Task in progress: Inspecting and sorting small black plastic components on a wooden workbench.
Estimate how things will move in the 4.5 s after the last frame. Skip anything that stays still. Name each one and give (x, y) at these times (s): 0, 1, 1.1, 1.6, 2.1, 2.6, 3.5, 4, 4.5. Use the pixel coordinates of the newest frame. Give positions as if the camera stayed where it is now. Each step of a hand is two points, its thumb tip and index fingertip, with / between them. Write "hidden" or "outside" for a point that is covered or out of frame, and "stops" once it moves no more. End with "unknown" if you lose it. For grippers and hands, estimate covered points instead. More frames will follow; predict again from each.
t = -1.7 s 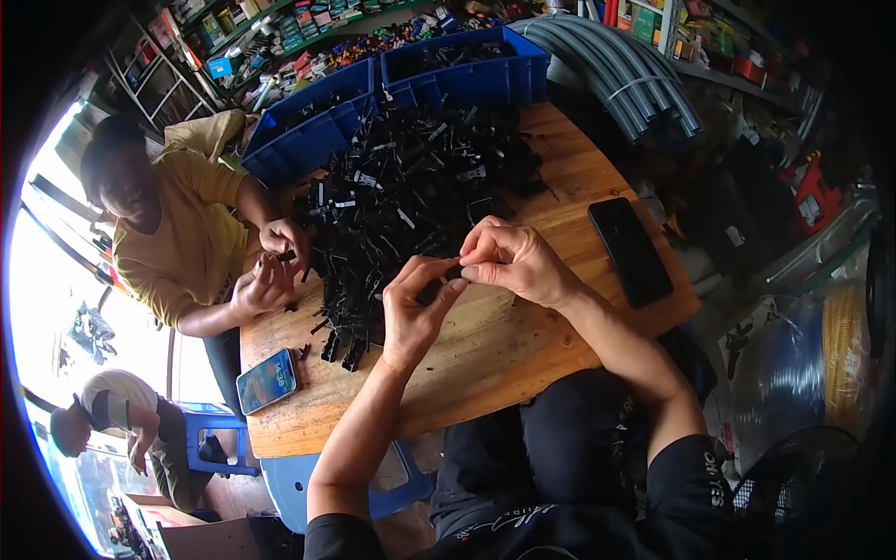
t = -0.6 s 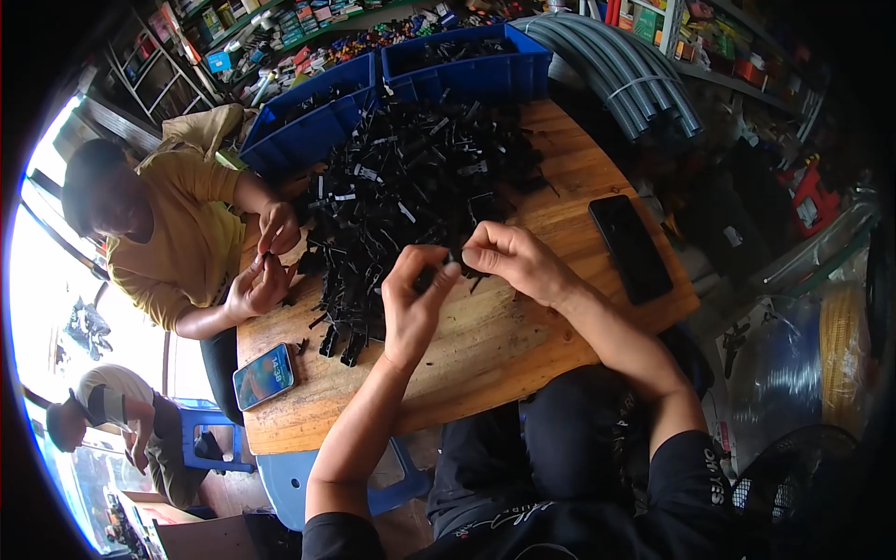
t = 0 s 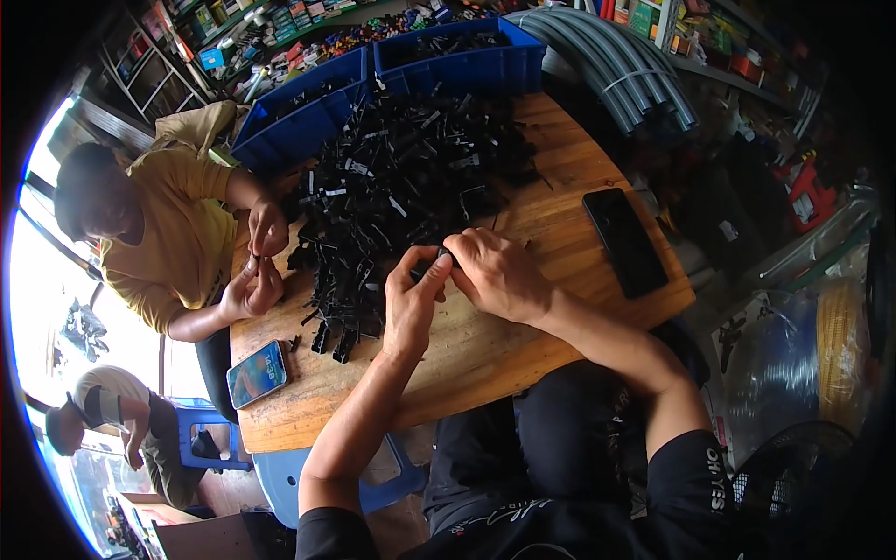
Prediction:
small black plastic component: (444, 253) (411, 270) (412, 271) (424, 286) hidden hidden hidden hidden hidden
small black plastic component: hidden (459, 249) (461, 252) (454, 260) (441, 247) (441, 256) (445, 258) (446, 251) (431, 277)
left hand: (449, 259)/(448, 259) (448, 259)/(442, 259) (450, 260)/(443, 258) (455, 274)/(446, 258) (424, 250)/(423, 253) (444, 258)/(444, 267) (451, 256)/(444, 261) (455, 256)/(440, 260) (434, 248)/(430, 243)
right hand: (453, 267)/(448, 245) (472, 226)/(472, 204) (464, 239)/(460, 225) (465, 253)/(460, 253) (451, 275)/(443, 249) (454, 269)/(447, 245) (459, 264)/(452, 249) (459, 260)/(454, 248) (497, 265)/(497, 251)

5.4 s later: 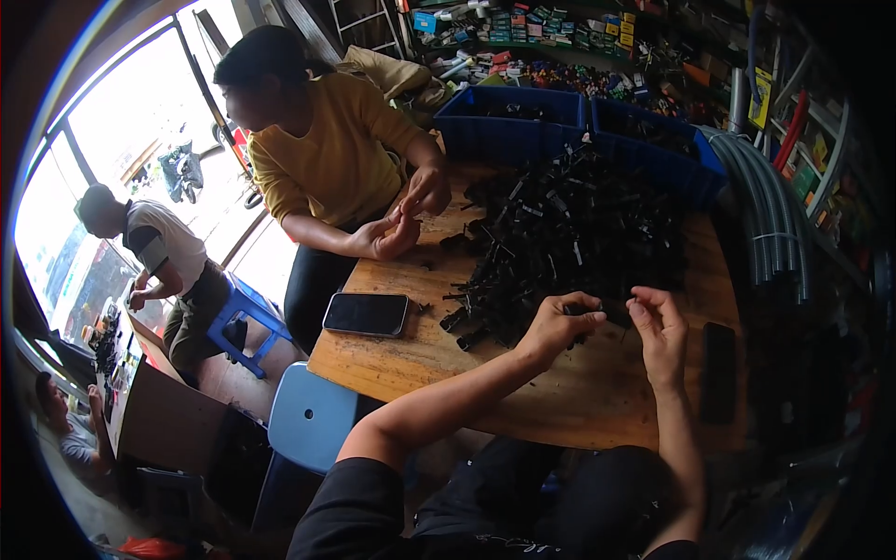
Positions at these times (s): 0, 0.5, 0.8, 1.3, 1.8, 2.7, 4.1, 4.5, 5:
small black plastic component: (615, 312) (607, 323) (599, 305) (590, 315) (591, 305) hidden hidden hidden hidden
handful of black plastic components: hidden hidden hidden hidden hidden hidden (677, 209) (627, 270) hidden
left hand: (604, 315)/(603, 311) (605, 330)/(608, 313) (585, 292)/(589, 295) (588, 315)/(589, 321) (585, 302)/(583, 297) (603, 337)/(611, 307) (596, 319)/(602, 305) (578, 295)/(580, 265) (571, 287)/(577, 264)
right hand: (635, 305)/(632, 294) (619, 314)/(616, 315) (600, 342)/(607, 295) (590, 329)/(598, 308) (588, 317)/(590, 309) (709, 104)/(692, 126) (660, 202)/(668, 196) (609, 280)/(618, 258) (645, 291)/(646, 273)

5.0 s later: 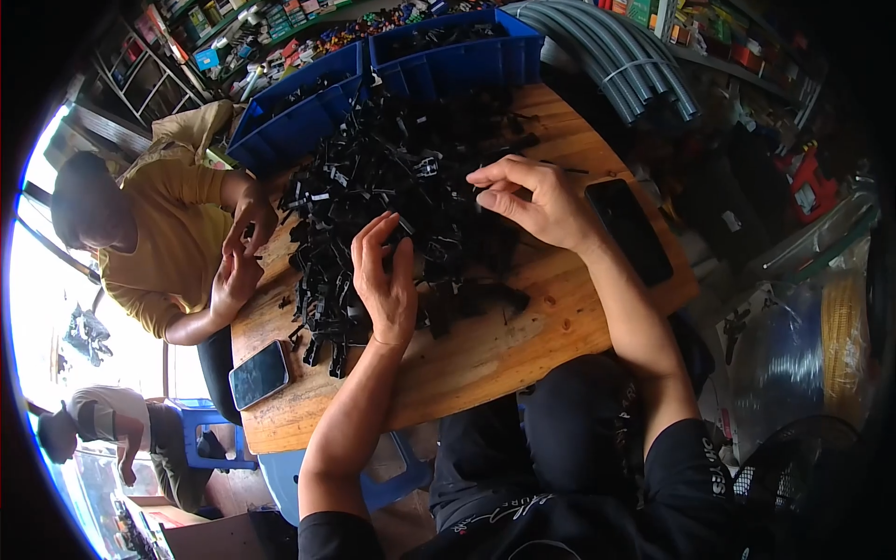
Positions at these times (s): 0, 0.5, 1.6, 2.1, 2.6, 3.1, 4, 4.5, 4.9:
small black plastic component: hidden (485, 214) (436, 240) (439, 245) (439, 248) (405, 259) hidden hidden hidden
small black plastic component: hidden hidden hidden hidden hidden hidden (452, 238) (440, 254) (428, 244)
left hand: (404, 242)/(396, 217) (415, 248)/(415, 229) (431, 250)/(433, 241) (435, 254)/(432, 240) (443, 255)/(444, 250) (397, 250)/(390, 240) (434, 249)/(436, 242) (442, 264)/(431, 250) (403, 235)/(411, 239)
right hand: (481, 202)/(472, 182) (480, 220)/(477, 200) (448, 238)/(442, 236) (449, 243)/(447, 243) (450, 259)/(440, 234) (500, 198)/(512, 185) (475, 205)/(463, 188) (449, 248)/(452, 248) (445, 276)/(432, 233)

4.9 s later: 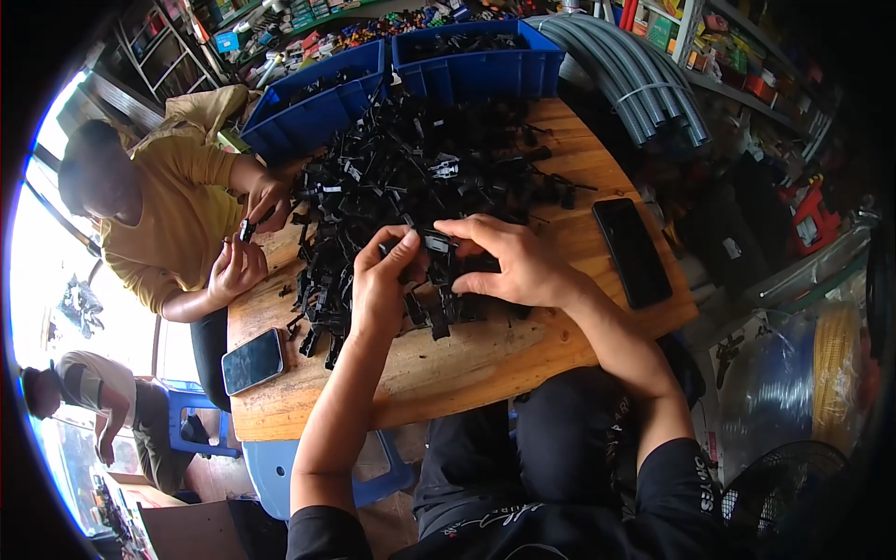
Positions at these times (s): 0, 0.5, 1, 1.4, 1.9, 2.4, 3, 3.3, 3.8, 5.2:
small black plastic component: (438, 244) (451, 251) (386, 257) hidden hidden hidden hidden hidden hidden hidden
small black plastic component: hidden hidden hidden (466, 226) (445, 247) (442, 246) (453, 249) (436, 251) (417, 254) hidden
left hand: (414, 232)/(421, 238) (452, 254)/(447, 253) (379, 232)/(376, 226) (434, 253)/(435, 230) (448, 261)/(444, 253) (423, 235)/(426, 239) (457, 254)/(451, 259) (451, 257)/(439, 256) (425, 235)/(416, 227) (468, 264)/(458, 248)
right hand: (452, 277)/(443, 233) (458, 266)/(452, 239) (453, 294)/(448, 278) (487, 206)/(467, 212) (461, 242)/(456, 225) (463, 267)/(454, 246) (467, 263)/(459, 235) (460, 261)/(449, 242) (493, 273)/(489, 257) (480, 243)/(473, 239)

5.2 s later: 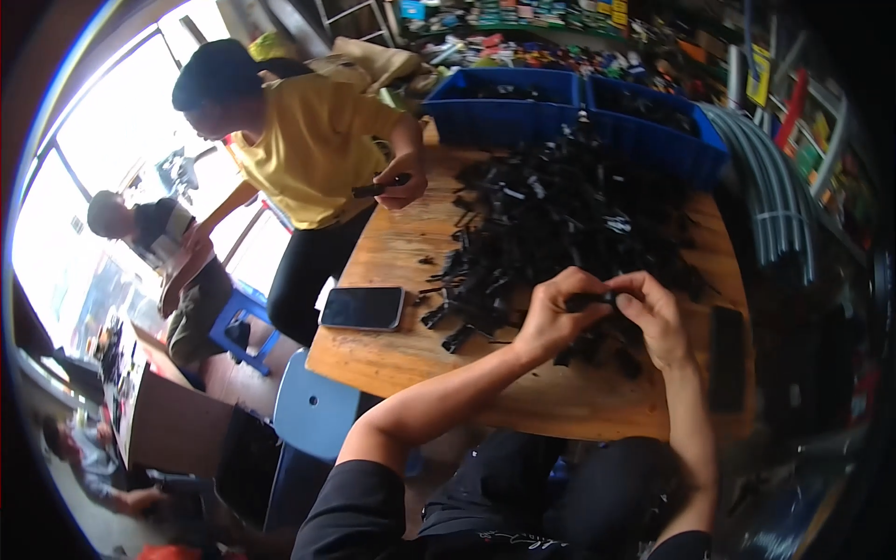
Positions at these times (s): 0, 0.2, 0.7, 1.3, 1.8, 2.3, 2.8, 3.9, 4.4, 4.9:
small black plastic component: (598, 300) (610, 303) (601, 291) (605, 296) (653, 194) (678, 116) hidden hidden hidden hidden
left hand: (603, 311)/(601, 294) (605, 315)/(608, 297) (595, 280)/(590, 284) (601, 304)/(598, 295) (647, 360)/(655, 304) (606, 313)/(613, 272) (582, 282)/(584, 257) (599, 285)/(600, 281) (607, 302)/(609, 280) (593, 277)/(597, 286)
right hand: (620, 298)/(616, 292) (624, 298)/(621, 302) (609, 321)/(606, 278) (602, 308)/(607, 292) (651, 298)/(612, 294) (719, 111)/(690, 117) (645, 258)/(642, 247) (640, 270)/(641, 253) (625, 284)/(622, 292) (599, 306)/(604, 272)

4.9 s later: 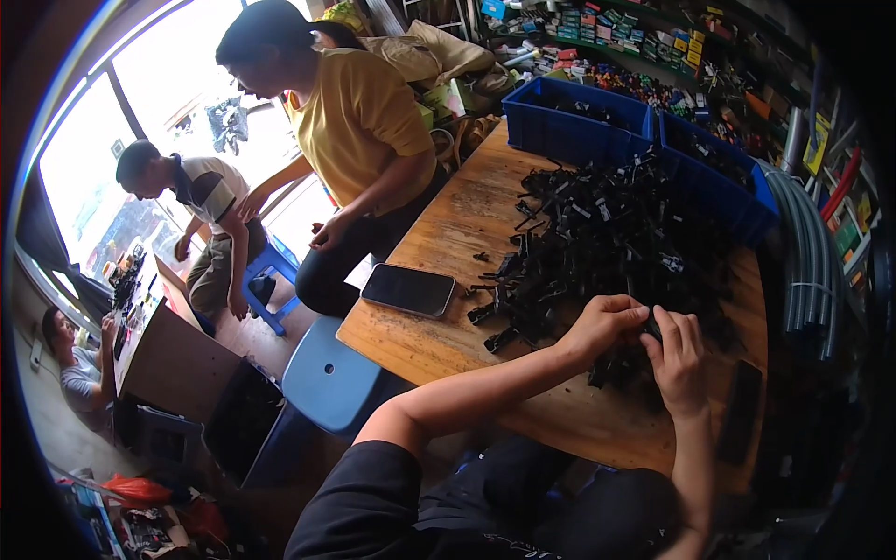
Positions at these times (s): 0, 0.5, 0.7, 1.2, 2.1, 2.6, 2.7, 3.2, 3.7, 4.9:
small black plastic component: (651, 323) (639, 319) (614, 304) hidden hidden hidden hidden hidden hidden hidden
left hand: (645, 307)/(645, 316) (632, 314)/(628, 314) (611, 288)/(608, 283) (637, 328)/(640, 310) (639, 318)/(639, 317) (638, 331)/(642, 315) (639, 333)/(644, 317) (635, 309)/(635, 320) (637, 319)/(634, 327) (645, 329)/(654, 330)
right hand: (644, 335)/(657, 304) (642, 328)/(652, 304) (684, 327)/(690, 310) (660, 341)/(665, 315) (684, 311)/(685, 296) (656, 322)/(653, 325) (656, 325)/(652, 328) (633, 336)/(651, 304) (637, 334)/(646, 310) (687, 318)/(687, 307)

